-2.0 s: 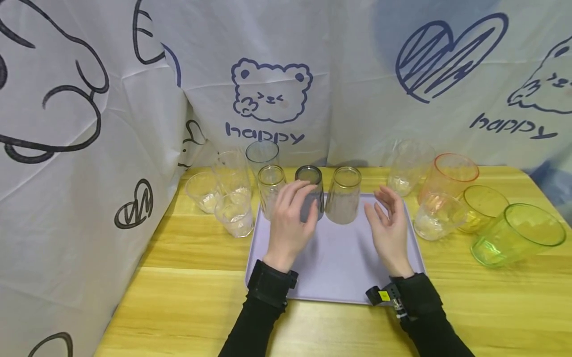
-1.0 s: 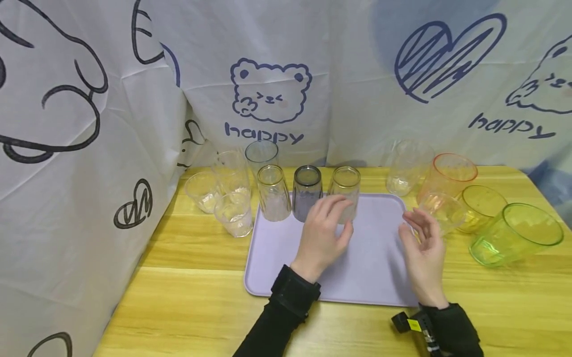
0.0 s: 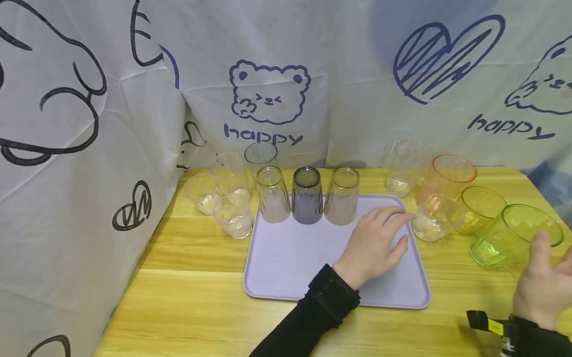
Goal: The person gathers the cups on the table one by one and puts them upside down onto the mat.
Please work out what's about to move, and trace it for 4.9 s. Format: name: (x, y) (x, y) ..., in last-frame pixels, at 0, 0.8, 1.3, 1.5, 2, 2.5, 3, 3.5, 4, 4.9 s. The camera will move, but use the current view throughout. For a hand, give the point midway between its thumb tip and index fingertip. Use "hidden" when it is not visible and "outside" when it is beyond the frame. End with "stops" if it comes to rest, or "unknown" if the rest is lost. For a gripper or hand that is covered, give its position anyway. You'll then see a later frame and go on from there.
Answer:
green tall glass: (515, 236) (507, 237) (503, 237) (502, 237) (497, 239) (463, 222) (408, 203) (401, 206) (398, 212) (368, 217)
left hand: (400, 223) (400, 228) (402, 230) (402, 231) (397, 229) (379, 216) (348, 204) (357, 213) (363, 218) (345, 211)
right hand: (560, 231) (513, 226) (495, 225) (491, 223) (482, 227) (445, 215) (406, 190) (395, 187) (388, 190) (386, 201)

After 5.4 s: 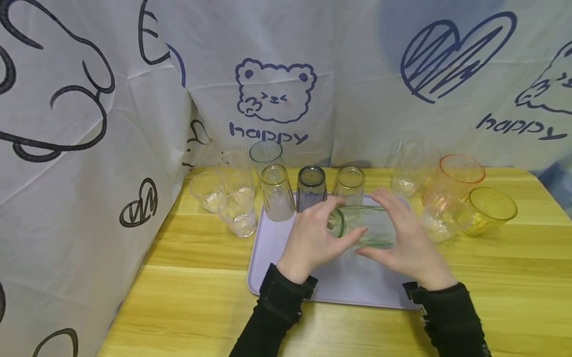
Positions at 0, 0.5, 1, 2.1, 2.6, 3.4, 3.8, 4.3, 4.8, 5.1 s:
green tall glass: (364, 226) (356, 231) (358, 231) (391, 213) (399, 198) (387, 199) stops
left hand: (350, 215) (353, 221) (354, 221) (343, 203) (337, 191) stops
right hand: (357, 222) (348, 229) (349, 230) (373, 209) (382, 193) (375, 195) (375, 196) (379, 198) stops

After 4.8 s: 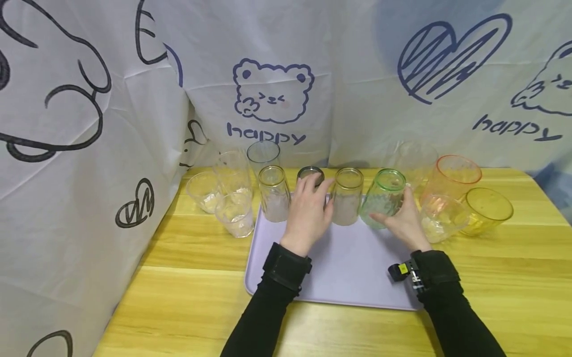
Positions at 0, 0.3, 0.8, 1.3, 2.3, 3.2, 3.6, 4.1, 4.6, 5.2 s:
clear tall glass: (234, 177) (234, 177) (234, 177) (234, 177) (234, 177) (234, 175) (234, 175) (231, 170) (217, 143) (256, 150)
right hand: (377, 199) (380, 198) (399, 190) (375, 206) (312, 199) (283, 210) (281, 212) (280, 215) (286, 214) (308, 205)

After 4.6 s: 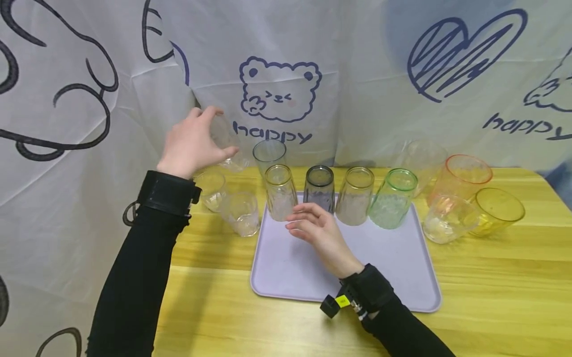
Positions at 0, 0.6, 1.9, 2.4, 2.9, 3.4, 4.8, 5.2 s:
clear tall glass: (223, 142) (264, 150) (352, 194) (361, 198) (361, 199) (364, 203) (347, 211) (301, 215)
left hand: (231, 135) (256, 139) (324, 189) (333, 197) (336, 200) (349, 207) (341, 212) (306, 212)
right hand: (293, 214) (315, 204) (371, 184) (381, 182) (377, 187) (362, 196) (347, 205) (355, 194)

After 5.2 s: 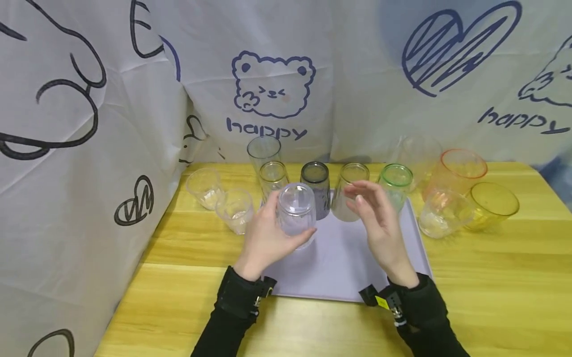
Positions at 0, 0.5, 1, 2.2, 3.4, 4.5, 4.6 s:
clear tall glass: (296, 212) (278, 217) stops
left hand: (300, 209) (281, 211) (278, 213) (273, 223) (257, 214) (256, 138) (262, 135)
right hand: (349, 190) (344, 193) (341, 195) (294, 225) (308, 214) (319, 178) (315, 175)

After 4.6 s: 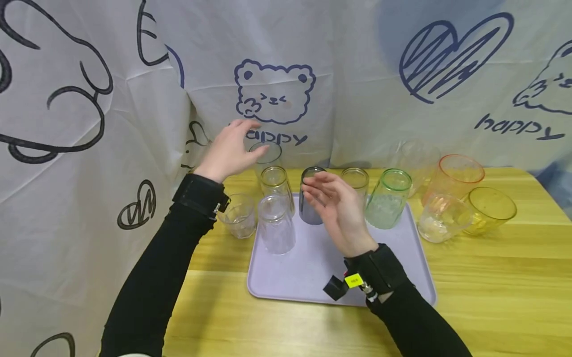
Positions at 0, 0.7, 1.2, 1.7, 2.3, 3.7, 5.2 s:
blue-tinted tall glass: (266, 164) (266, 162) (257, 167) (243, 175) (242, 175) (209, 170) (334, 199)
left hand: (263, 140) (277, 148) (265, 151) (250, 154) (252, 157) (212, 151) (309, 188)
right hand: (316, 179) (304, 182) (300, 187) (293, 201) (290, 210) (298, 214) (356, 184)

